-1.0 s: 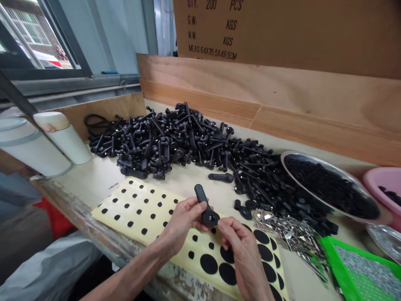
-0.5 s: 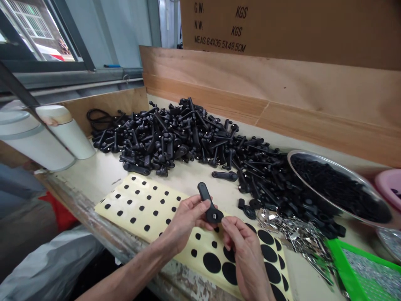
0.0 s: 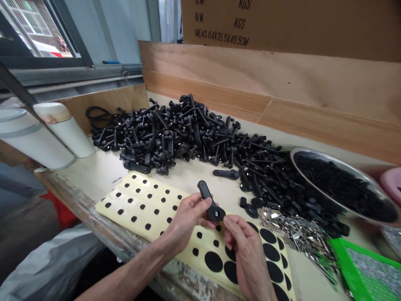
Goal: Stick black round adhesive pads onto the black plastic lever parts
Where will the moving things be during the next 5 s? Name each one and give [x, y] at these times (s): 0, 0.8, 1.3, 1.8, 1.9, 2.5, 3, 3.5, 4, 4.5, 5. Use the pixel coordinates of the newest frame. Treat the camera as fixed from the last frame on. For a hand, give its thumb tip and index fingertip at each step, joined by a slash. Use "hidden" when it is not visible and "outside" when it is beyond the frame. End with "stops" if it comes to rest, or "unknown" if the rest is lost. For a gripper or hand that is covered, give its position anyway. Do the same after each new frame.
left hand: [213, 197]/[216, 202] [212, 197]/[214, 201] [212, 197]/[216, 202] [213, 196]/[216, 202] [213, 197]/[217, 203] [212, 198]/[216, 203] [218, 205]/[217, 199] [220, 209]/[218, 203] [221, 209]/[218, 211] [108, 250]/[114, 237] [208, 294]/[217, 267]
right hand: [226, 217]/[226, 231] [230, 217]/[230, 233] [226, 217]/[225, 230] [226, 216]/[225, 230] [225, 215]/[225, 230] [224, 215]/[224, 229] [226, 217]/[223, 225] [232, 221]/[227, 218] [224, 217]/[223, 226] [231, 275]/[226, 266] [227, 273]/[224, 266]

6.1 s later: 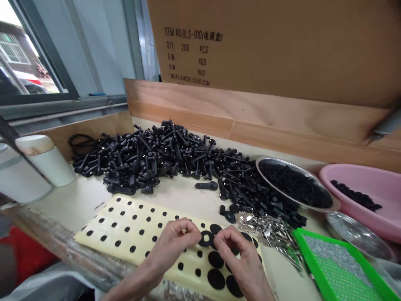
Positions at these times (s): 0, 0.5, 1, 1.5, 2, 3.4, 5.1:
black plastic lever: [206, 186] [206, 186] [208, 222] [204, 218] [203, 216] [203, 216] hidden
black round adhesive pad: [206, 239] [237, 214] [228, 209] [233, 204] [210, 226] [210, 227] hidden
left hand: [201, 233]/[199, 242] [211, 190]/[212, 181] [217, 205]/[215, 203] [205, 209]/[211, 214] stops
right hand: [218, 235]/[220, 247] [248, 222]/[248, 231] [218, 231]/[228, 202] [235, 218]/[236, 215] [218, 224]/[220, 238] [217, 224]/[220, 237] [231, 238]/[228, 237]

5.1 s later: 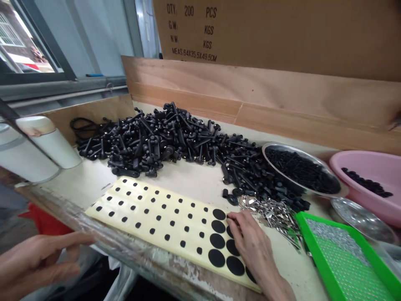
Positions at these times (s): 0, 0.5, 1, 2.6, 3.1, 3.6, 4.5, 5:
black round adhesive pad: [219, 214] [219, 214] [217, 211] hidden hidden [232, 196] [247, 187] [218, 204]
black plastic lever: hidden hidden hidden hidden hidden [192, 147] [207, 194] [210, 196]
bunch of black plastic levers: [138, 157] [138, 157] [138, 157] [168, 167] [180, 177] [186, 174] stops
right hand: [233, 218]/[229, 217] [226, 216]/[224, 218] [226, 217]/[225, 225] unknown

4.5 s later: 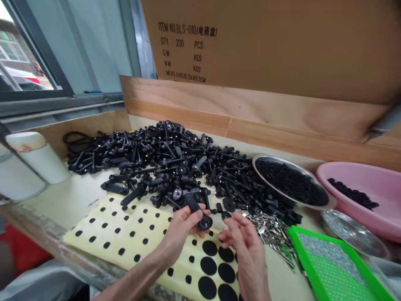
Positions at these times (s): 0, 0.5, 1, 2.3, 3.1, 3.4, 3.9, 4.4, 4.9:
black round adhesive pad: [229, 204] [206, 226] [207, 227] [207, 226] [205, 239] hidden hidden hidden hidden
black plastic lever: [196, 210] [199, 212] [199, 212] [199, 211] [198, 219] hidden hidden hidden hidden
black round adhesive pad: [210, 247] [210, 247] [210, 247] [210, 247] [210, 247] [210, 247] [210, 247] [206, 255] [208, 240]
left hand: [203, 209]/[207, 208] [203, 211]/[207, 211] [203, 212]/[208, 212] [208, 222]/[208, 213] [207, 225]/[207, 221] unknown
right hand: [229, 222]/[231, 216] [216, 227]/[217, 241] [215, 226]/[216, 241] [221, 229]/[213, 233] [210, 230]/[211, 237] [218, 248]/[215, 246] [218, 253]/[216, 248] [216, 261]/[218, 268] [216, 240]/[218, 250]

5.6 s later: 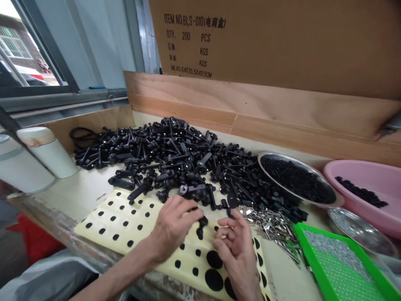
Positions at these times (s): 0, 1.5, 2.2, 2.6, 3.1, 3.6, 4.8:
black round adhesive pad: [232, 201] [203, 224] [203, 224] [202, 224] [202, 223] [203, 221] hidden
black plastic lever: [201, 224] [196, 209] [196, 209] [195, 208] [195, 208] [195, 206] hidden
left hand: [192, 213]/[202, 211] [199, 206]/[197, 207] [199, 207]/[198, 208] [199, 208]/[197, 208] [201, 209]/[199, 206] [203, 214]/[199, 205] unknown
right hand: [221, 232]/[233, 214] [212, 223]/[212, 238] [210, 223]/[210, 236] [209, 223]/[209, 235] [208, 223]/[209, 234] [216, 224]/[209, 230] [224, 265]/[224, 266]

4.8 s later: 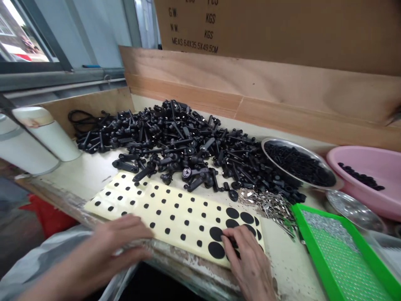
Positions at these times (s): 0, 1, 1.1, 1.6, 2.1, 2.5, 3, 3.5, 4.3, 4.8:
black round adhesive pad: [216, 234] [215, 226] [214, 222] [224, 216] [230, 175] [225, 180] [207, 201] stops
black plastic lever: [197, 181] [197, 181] [197, 181] [197, 181] [203, 198] [202, 187] stops
right hand: [225, 237]/[224, 238] [228, 225]/[227, 218] [226, 222]/[226, 218] [232, 221]/[232, 227] [220, 202]/[229, 185] [222, 197]/[226, 190] [215, 200]/[215, 215] stops

